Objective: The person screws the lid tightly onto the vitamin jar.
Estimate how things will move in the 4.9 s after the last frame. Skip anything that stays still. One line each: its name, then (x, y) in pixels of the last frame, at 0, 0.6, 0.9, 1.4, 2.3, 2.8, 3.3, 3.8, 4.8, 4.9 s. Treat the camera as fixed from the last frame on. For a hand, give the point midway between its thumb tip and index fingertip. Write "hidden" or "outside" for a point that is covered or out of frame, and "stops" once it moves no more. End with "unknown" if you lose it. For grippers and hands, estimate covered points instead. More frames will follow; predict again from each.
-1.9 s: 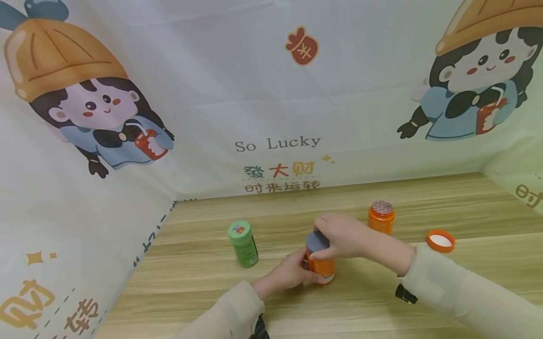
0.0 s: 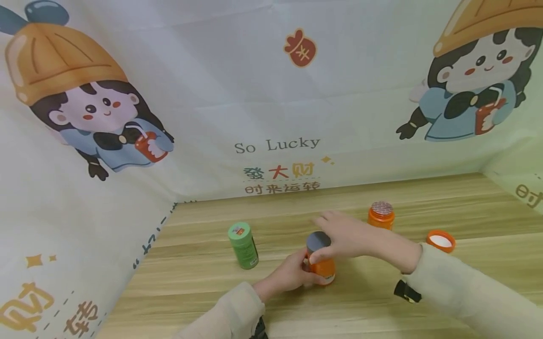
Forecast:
right hand: (300, 234) (311, 239) stops

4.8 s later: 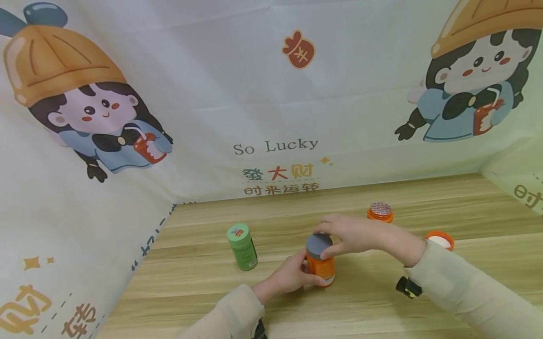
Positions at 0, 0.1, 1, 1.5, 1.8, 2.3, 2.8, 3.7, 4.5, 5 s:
slim orange vitamin jar: (322, 267) (322, 268) (321, 268) (322, 268) (322, 268) (322, 270) (322, 266) (316, 239) stops
gray jar lid: (319, 245) (318, 244) (320, 246) (319, 247) (320, 246) (319, 245) (319, 244) (314, 221) stops
wide orange vitamin jar: (380, 215) (380, 215) (380, 215) (380, 215) (380, 215) (380, 215) (380, 215) (380, 215) (377, 225) (376, 225)
left hand: (314, 260) (314, 260) (315, 260) (314, 260) (316, 259) (315, 262) (315, 260) (310, 236) (303, 237) (299, 243)
right hand: (307, 241) (308, 241) (308, 238) (308, 241) (307, 242) (307, 241) (309, 235) (364, 197) (366, 212) (363, 216)

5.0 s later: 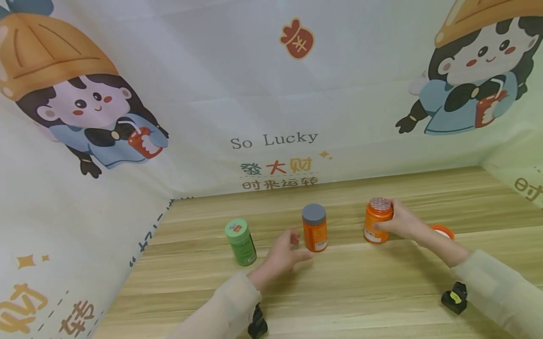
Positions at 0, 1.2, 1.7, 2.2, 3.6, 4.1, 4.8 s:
wide orange vitamin jar: (378, 222) (335, 259) stops
orange jar lid: (442, 233) (442, 233) (442, 233) (438, 236) (433, 234) (404, 234) (359, 234)
left hand: (298, 239) (304, 251) (318, 253) (324, 255) stops
right hand: (363, 211) (322, 243) (364, 229) (416, 233) (411, 230) (384, 228) (341, 228)

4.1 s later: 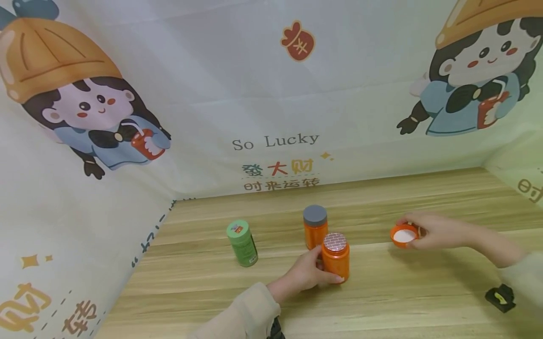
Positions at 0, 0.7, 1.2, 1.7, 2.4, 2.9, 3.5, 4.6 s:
orange jar lid: (405, 235) (359, 235) (350, 230) (340, 236) (335, 242) (335, 241) (331, 237) (336, 240)
right hand: (386, 229) (342, 229) (333, 226) (324, 233) (320, 237) (318, 238) (318, 236) (323, 236)

